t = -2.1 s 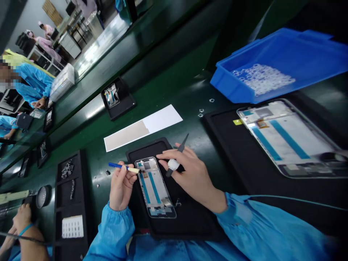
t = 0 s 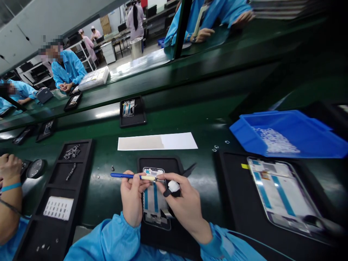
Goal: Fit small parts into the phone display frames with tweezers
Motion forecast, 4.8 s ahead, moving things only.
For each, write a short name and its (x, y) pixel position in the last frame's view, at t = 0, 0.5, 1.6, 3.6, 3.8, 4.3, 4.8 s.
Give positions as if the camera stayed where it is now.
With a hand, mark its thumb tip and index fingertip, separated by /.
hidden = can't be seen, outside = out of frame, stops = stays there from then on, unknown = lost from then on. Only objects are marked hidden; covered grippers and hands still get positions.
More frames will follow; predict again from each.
blue pen tool with cream tip: (133, 176) (131, 181) (127, 174) (88, 160) (100, 157) (99, 155) (102, 156)
black tweezers with white wrap: (177, 183) (180, 186) (179, 183) (173, 180) (174, 178) stops
left hand: (139, 172)/(132, 174) (137, 178)/(130, 178) (132, 171)/(126, 172) (94, 167)/(94, 166) (104, 163)/(106, 162) (102, 161)/(104, 159) (101, 160)/(102, 160)

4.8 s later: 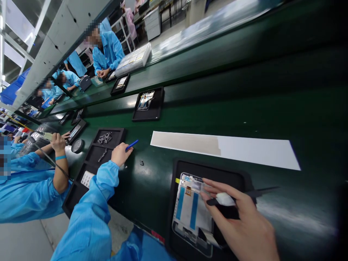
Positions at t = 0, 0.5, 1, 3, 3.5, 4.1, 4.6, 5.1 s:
blue pen tool with cream tip: (132, 146) (130, 146) (135, 120) hidden (182, 210) (142, 159) (143, 171) (148, 175)
black tweezers with white wrap: (238, 197) (237, 197) (227, 194) hidden hidden (250, 226) (169, 188) (166, 194)
black tray with phone display frame: (148, 104) (148, 104) (147, 102) outside outside stops
small dark component: (141, 162) (141, 162) (141, 162) (141, 162) (141, 162) (148, 169) (156, 177) (152, 173)
left hand: (131, 150)/(132, 150) (128, 151)/(130, 150) (131, 125)/(132, 118) outside (180, 206)/(188, 203) (143, 163)/(140, 160) (155, 177)/(156, 176) (158, 187)/(158, 187)
right hand: (205, 194)/(207, 183) (206, 194)/(208, 183) (206, 190)/(201, 179) unknown

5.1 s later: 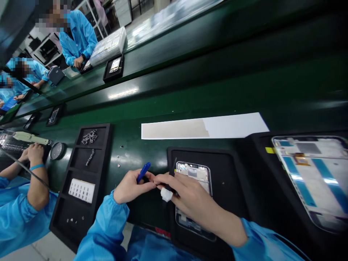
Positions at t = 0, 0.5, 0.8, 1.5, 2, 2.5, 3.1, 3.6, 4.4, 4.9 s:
blue pen tool with cream tip: (143, 173) (135, 165) (152, 175) (161, 180) (136, 179) (150, 183) (154, 181) (155, 192) (164, 180) (153, 169)
black tweezers with white wrap: (166, 193) (188, 181) (194, 200) (220, 199) (215, 204) (205, 209) (214, 197) (221, 200) (239, 206) (236, 205)
small dark component: (146, 171) (141, 167) (138, 165) stops
small dark component: hidden (168, 177) (172, 184) (185, 185) (185, 190) (186, 195) (192, 198) (198, 190) (210, 204) hidden
left hand: (156, 184)/(155, 183) (139, 167)/(141, 160) (170, 186)/(170, 183) (180, 184)/(183, 182) (137, 168)/(154, 182) (148, 172)/(162, 190) (161, 179)/(162, 182) (169, 193)/(168, 195) (172, 181)/(154, 171) (163, 169)/(148, 164)
right hand: (168, 184)/(152, 179) (177, 178)/(170, 172) (190, 192)/(170, 188) (193, 187)/(200, 176) (206, 193)/(188, 187) (196, 197)/(185, 187) (195, 195)/(196, 177) (202, 194)/(208, 179) (213, 201)/(218, 183) unknown

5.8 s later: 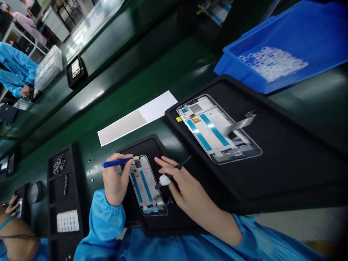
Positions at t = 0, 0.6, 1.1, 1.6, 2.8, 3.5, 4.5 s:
blue pen tool with cream tip: (121, 162) (119, 165) (122, 166) (126, 171) (142, 171) (135, 185) (139, 184)
black tweezers with white wrap: (170, 175) (160, 178) (160, 178) (160, 177) (160, 177) (170, 169) (152, 160)
left hand: (130, 161)/(123, 157) (128, 163)/(123, 160) (132, 163)/(127, 161) (135, 164)/(134, 164) (130, 170)/(136, 160) (127, 178)/(134, 170) (130, 179)/(136, 171)
right hand: (173, 175)/(158, 171) (161, 178)/(147, 178) (161, 177)/(148, 178) (161, 178)/(149, 178) (162, 178)/(149, 178) (157, 166)/(146, 160) (141, 160)/(143, 162)

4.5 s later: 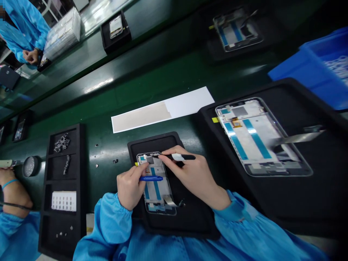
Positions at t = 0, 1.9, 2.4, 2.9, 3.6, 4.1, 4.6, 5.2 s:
blue pen tool with cream tip: (150, 178) (101, 189) (135, 80) (183, 61) (145, 244) (96, 109) (119, 161) (107, 161)
black tweezers with white wrap: (175, 157) (229, 157) (221, 172) (224, 172) (208, 160) (180, 154) (178, 151) (179, 150)
black tray with phone display frame: (164, 183) (148, 168) (104, 70) (87, 89) stops
black tray with phone display frame: (238, 30) (238, 30) (238, 30) (221, 15) (180, 215) (173, 197) (167, 187) (167, 187)
left hand: (140, 171)/(148, 164) (120, 180)/(113, 161) (136, 86)/(132, 79) (172, 73)/(173, 66) (144, 233)/(145, 213) (97, 115)/(95, 110) (115, 165)/(116, 159) (110, 163)/(111, 162)
right hand: (163, 154)/(162, 157) (225, 147)/(200, 140) (204, 160)/(186, 153) (210, 159)/(191, 148) (192, 151)/(188, 136) (183, 152)/(168, 135) (183, 150)/(164, 136) (183, 151)/(163, 138)

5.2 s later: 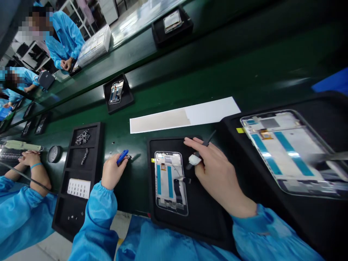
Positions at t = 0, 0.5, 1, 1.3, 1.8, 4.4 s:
blue pen tool with cream tip: (122, 157) (133, 158) (130, 157) (132, 179) (138, 164) (142, 154)
black tweezers with white wrap: (198, 154) (189, 174) (196, 172) (190, 174) (195, 176) hidden
small dark component: (129, 157) (156, 167) (167, 165) (165, 169) (170, 168) hidden
left hand: (125, 159)/(125, 159) (154, 165)/(151, 167) (141, 153)/(149, 165) (129, 174)/(151, 181) (142, 155)/(146, 167) (155, 153)/(150, 152)
right hand: (202, 157)/(181, 141) (170, 168)/(166, 160) (173, 168)/(175, 158) (170, 170)/(169, 160) (172, 171)/(173, 159) outside/(336, 172)

